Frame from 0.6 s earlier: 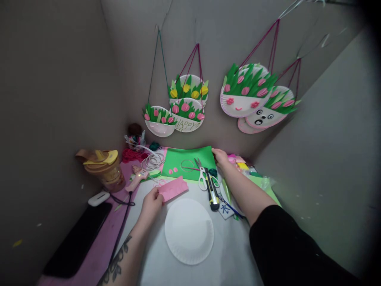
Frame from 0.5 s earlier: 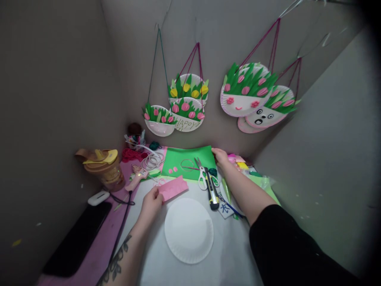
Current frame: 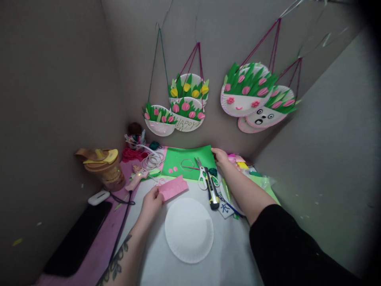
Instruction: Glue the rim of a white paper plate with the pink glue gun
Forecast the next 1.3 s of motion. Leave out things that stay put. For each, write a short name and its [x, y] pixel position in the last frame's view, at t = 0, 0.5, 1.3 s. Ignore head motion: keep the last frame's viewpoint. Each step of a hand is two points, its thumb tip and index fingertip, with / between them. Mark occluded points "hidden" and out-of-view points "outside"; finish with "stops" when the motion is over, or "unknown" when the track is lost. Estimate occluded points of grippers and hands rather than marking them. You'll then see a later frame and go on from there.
left hand: [161, 196]/[162, 196] [161, 196]/[163, 194] [145, 200]/[138, 205]

